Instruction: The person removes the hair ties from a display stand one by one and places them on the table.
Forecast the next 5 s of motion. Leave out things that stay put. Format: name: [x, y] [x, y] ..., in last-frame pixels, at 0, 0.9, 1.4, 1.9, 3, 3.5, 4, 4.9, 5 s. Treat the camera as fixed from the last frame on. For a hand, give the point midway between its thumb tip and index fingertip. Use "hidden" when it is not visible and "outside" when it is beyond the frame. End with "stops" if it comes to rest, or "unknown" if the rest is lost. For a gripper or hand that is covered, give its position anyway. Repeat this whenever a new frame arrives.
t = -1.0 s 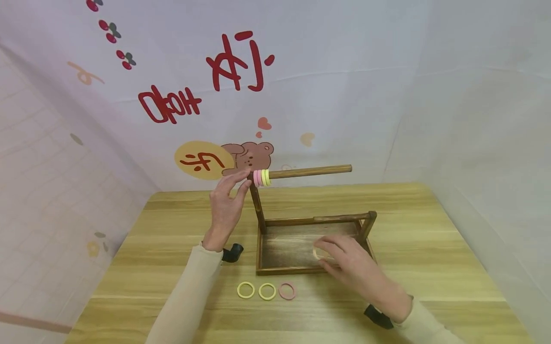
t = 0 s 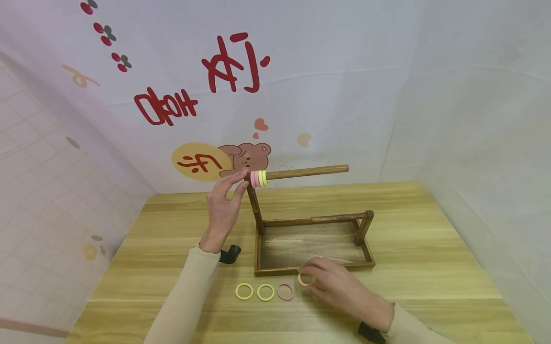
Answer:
peach hair tie: [307, 279] [301, 289] stops
right hand: [304, 283] [300, 294] [300, 295] [301, 295] [287, 257] [282, 226] [271, 206] [263, 186] [263, 185]

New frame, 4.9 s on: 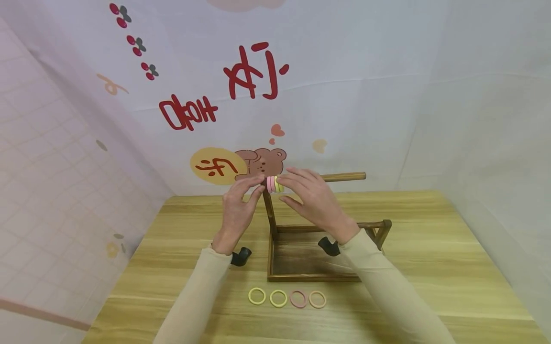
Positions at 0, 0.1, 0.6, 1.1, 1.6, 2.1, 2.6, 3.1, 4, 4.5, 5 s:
yellow hair tie: [280, 184] [279, 184] [281, 184] [280, 185] [281, 185] [281, 184] [281, 184] [284, 184] [289, 181] [294, 181] [299, 180]
right hand: [280, 190] [280, 190] [280, 189] [280, 186] [280, 186] [281, 186] [281, 185] [283, 183] [290, 183] [294, 182] [298, 182]

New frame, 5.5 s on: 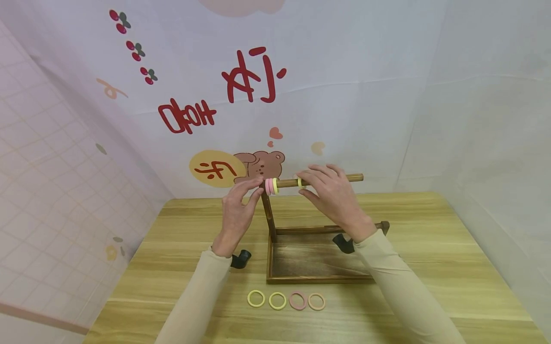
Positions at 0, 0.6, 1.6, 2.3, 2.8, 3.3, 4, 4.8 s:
yellow hair tie: [300, 182] [302, 182] [308, 181] [312, 181] [315, 180] [319, 180] [324, 179] [332, 178]
right hand: [299, 183] [302, 183] [308, 183] [312, 183] [315, 182] [319, 181] [326, 180] [333, 180]

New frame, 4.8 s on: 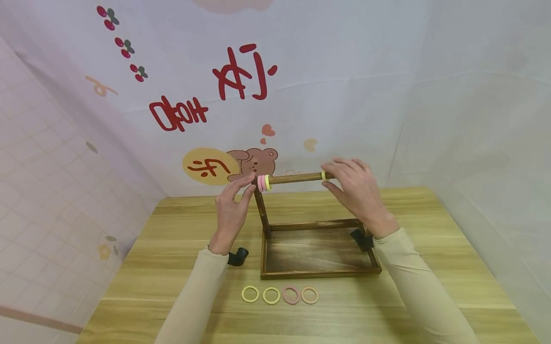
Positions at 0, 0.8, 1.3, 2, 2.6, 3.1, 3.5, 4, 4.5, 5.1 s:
yellow hair tie: [324, 175] [329, 175] [333, 175] [339, 174] [345, 173] [351, 173] [356, 173] [359, 177] [357, 188] [349, 208]
right hand: [324, 176] [331, 175] [334, 175] [341, 174] [346, 175] [352, 174] [357, 175] [359, 178] [357, 188] [346, 208]

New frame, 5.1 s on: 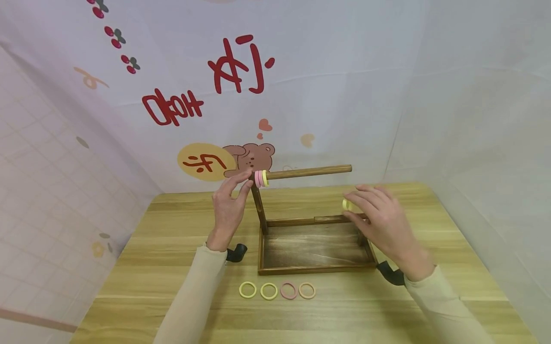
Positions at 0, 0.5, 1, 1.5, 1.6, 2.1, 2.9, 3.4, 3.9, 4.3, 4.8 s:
yellow hair tie: [348, 204] [342, 221] [336, 233] [333, 242] [332, 244] [330, 255] [325, 275] [323, 281] [323, 285] stops
right hand: [345, 205] [339, 221] [334, 232] [330, 243] [330, 245] [328, 256] [322, 277] [322, 283] [322, 288] [322, 290] [322, 293]

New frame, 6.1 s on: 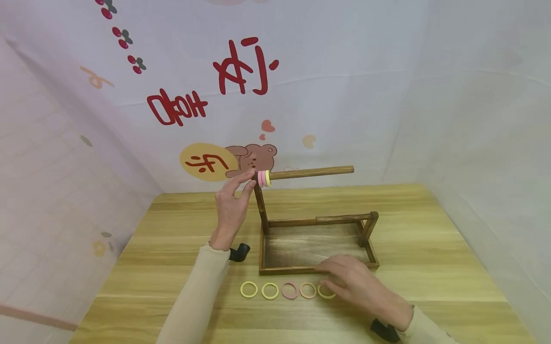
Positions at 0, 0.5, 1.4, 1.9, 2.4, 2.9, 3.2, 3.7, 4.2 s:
right hand: [318, 278] [310, 266] [294, 225] [285, 205] [276, 192] [269, 184] stops

